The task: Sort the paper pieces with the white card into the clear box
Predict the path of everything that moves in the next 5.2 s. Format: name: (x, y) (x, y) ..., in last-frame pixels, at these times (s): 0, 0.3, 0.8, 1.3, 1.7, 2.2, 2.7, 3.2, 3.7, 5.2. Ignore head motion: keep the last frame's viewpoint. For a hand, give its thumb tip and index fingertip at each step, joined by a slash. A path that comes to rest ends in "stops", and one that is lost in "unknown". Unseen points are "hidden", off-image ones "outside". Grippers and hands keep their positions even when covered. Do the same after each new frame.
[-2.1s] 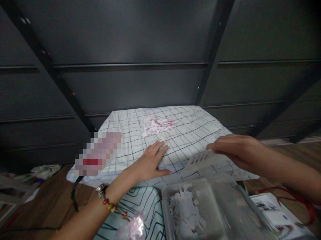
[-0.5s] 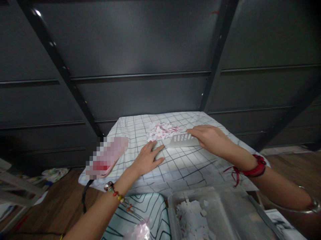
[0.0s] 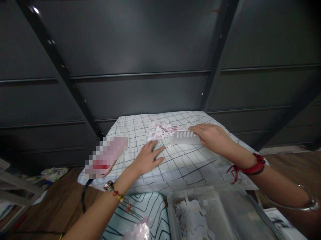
white slotted plastic card: (186, 137) (186, 139) (186, 147) (207, 166) (186, 134) (173, 130) (178, 127) (186, 132) (182, 131) (182, 131)
left hand: (163, 159)/(165, 148) (163, 158)/(163, 147) (164, 161)/(162, 147) (175, 180)/(176, 156) (162, 159)/(159, 145) (153, 151)/(149, 141) stops
right hand: (201, 133)/(190, 131) (202, 134)/(189, 133) (203, 138)/(189, 139) (226, 153)/(211, 156) (199, 129)/(188, 128) (186, 125)/(175, 125) (192, 126)/(180, 120) (201, 130)/(189, 126) (197, 129)/(184, 126) (197, 129)/(184, 125)

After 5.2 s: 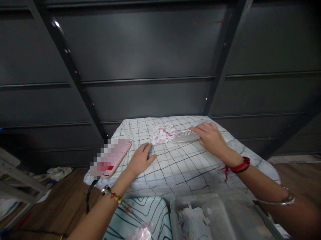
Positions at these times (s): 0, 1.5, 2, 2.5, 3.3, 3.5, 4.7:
white slotted plastic card: (186, 135) (172, 137) (173, 139) (176, 141) stops
right hand: (201, 134)/(188, 130) (185, 134)/(176, 132) (187, 135)/(177, 133) (190, 138)/(179, 136) (187, 138)/(176, 136) stops

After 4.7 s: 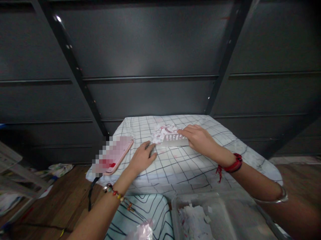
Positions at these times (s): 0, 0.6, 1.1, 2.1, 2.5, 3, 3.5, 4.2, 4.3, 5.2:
white slotted plastic card: (176, 140) (177, 137) (172, 138) (173, 135) (170, 138) (169, 137) (171, 140) (168, 144) (169, 146) (165, 160)
left hand: (155, 153)/(155, 144) (155, 153)/(154, 145) (155, 153)/(154, 145) (155, 153)/(154, 145) (155, 153)/(154, 144) (155, 153)/(154, 144) (155, 152)/(153, 144) (144, 152)/(146, 137) (143, 152)/(146, 137) (138, 162)/(141, 151)
right hand: (190, 135)/(178, 134) (191, 133)/(180, 131) (186, 134)/(173, 133) (186, 133)/(175, 131) (184, 135)/(171, 132) (182, 133)/(171, 131) (186, 136)/(173, 133) (183, 140)/(169, 138) (184, 140)/(170, 141) (184, 159)/(171, 157)

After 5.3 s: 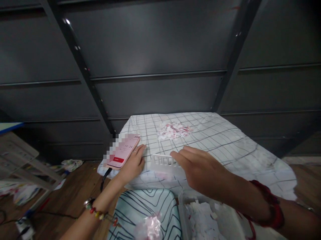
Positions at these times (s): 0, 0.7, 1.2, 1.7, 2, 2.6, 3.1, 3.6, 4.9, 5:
white slotted plastic card: (167, 164) (187, 139) (183, 150) (183, 150) (180, 146) (173, 128) (173, 131) (169, 131) (175, 132) (175, 133)
left hand: (142, 158)/(147, 147) (152, 150)/(156, 142) (164, 199)/(171, 197) (155, 194)/(158, 200) (159, 158)/(163, 149) (155, 140)/(153, 134) (152, 141)/(152, 134) stops
right hand: (189, 164)/(174, 163) (203, 134)/(190, 129) (198, 156)/(190, 155) (195, 161)/(190, 159) (203, 147)/(195, 146) (185, 122)/(176, 120) (185, 126)/(176, 125) (179, 125)/(170, 125) (187, 127)/(179, 127) (187, 127)/(179, 128)

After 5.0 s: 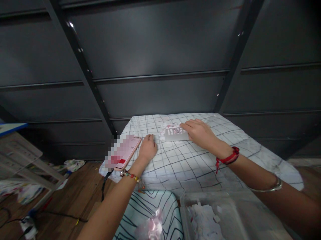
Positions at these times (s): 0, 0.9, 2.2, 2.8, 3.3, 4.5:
white slotted plastic card: (177, 133) (174, 134) (176, 135) (171, 136) (174, 138) (171, 167)
left hand: (153, 143)/(153, 135) (153, 143)/(155, 135) (154, 143)/(155, 138) (154, 143)/(155, 139) (154, 143)/(155, 138) (148, 157)/(149, 146)
right hand: (189, 128)/(181, 128) (185, 129)/(177, 129) (188, 129)/(180, 128) (184, 130)/(176, 130) (188, 132)/(177, 131) (193, 158)/(180, 161)

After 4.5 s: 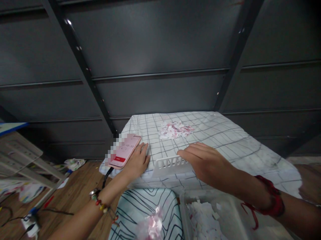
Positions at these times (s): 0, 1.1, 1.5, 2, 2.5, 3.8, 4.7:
white slotted plastic card: (171, 165) (188, 118) (192, 117) (178, 126) (184, 127) (185, 127) (189, 129)
left hand: (148, 156)/(149, 145) (156, 133)/(156, 129) (156, 133)/(155, 128) (155, 133)/(154, 129) (155, 133)/(154, 128) (155, 134)/(155, 130) (155, 134)/(156, 131)
right hand: (192, 156)/(179, 160) (200, 115)/(192, 111) (205, 115)/(197, 111) (191, 120)/(181, 119) (197, 123)/(189, 121) (198, 124)/(189, 121) (201, 123)/(192, 121)

